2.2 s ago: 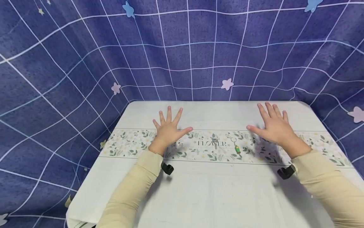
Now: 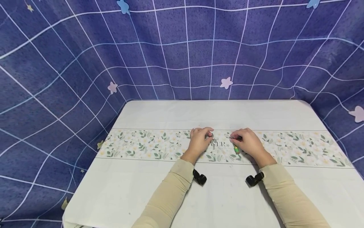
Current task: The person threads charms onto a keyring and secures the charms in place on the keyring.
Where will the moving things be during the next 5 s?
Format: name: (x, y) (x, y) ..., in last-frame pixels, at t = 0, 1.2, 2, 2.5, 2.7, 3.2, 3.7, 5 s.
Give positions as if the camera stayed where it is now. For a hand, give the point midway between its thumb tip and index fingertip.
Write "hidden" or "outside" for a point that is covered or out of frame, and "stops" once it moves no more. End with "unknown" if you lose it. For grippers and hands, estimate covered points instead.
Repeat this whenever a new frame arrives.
green charm keychain: (236, 148) (235, 147) (229, 137) (223, 130) (223, 131) (221, 127) stops
small silver key charm with ring: (214, 141) (214, 141) (217, 139) (217, 132) (217, 131) (216, 129) stops
left hand: (209, 134) (211, 133) (213, 130) (212, 123) (213, 120) (211, 116) stops
right hand: (227, 138) (229, 133) (229, 126) (224, 121) (222, 120) (221, 119) stops

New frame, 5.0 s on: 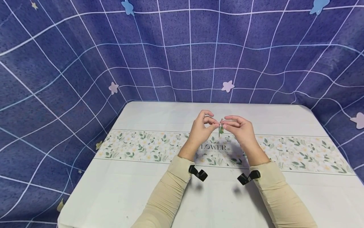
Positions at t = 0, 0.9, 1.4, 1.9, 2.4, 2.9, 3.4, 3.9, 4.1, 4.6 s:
right hand: (220, 121) (221, 124) (219, 123) (218, 125) (219, 123) (218, 125) stops

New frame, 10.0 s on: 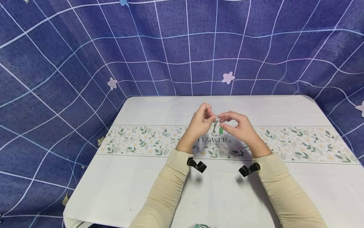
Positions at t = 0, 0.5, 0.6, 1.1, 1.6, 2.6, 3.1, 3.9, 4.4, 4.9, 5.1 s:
right hand: (216, 120) (216, 120) (216, 120) (216, 120) (217, 121) (216, 120) (216, 121) (216, 121) (213, 123) (210, 129) (211, 128)

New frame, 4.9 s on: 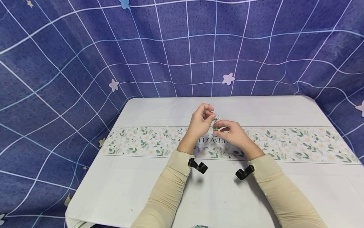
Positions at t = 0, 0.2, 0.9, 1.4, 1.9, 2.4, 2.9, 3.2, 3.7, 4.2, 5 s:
green charm keychain: (217, 127) (217, 126) (227, 118) (232, 116) (233, 116) (234, 115) (236, 115) (238, 117) (236, 126) (232, 136) (232, 140)
small silver key charm with ring: (214, 125) (214, 124) (212, 121) (218, 125) (225, 130) (228, 129) (224, 125) (218, 124) (211, 129) (209, 137) (209, 140)
left hand: (210, 112) (209, 112) (206, 112) (213, 117) (221, 122) (225, 128) (219, 126) (212, 126) (204, 130) (201, 137) (199, 140)
right hand: (210, 129) (212, 129) (225, 119) (228, 116) (227, 115) (228, 114) (231, 113) (234, 117) (231, 127) (228, 137) (226, 141)

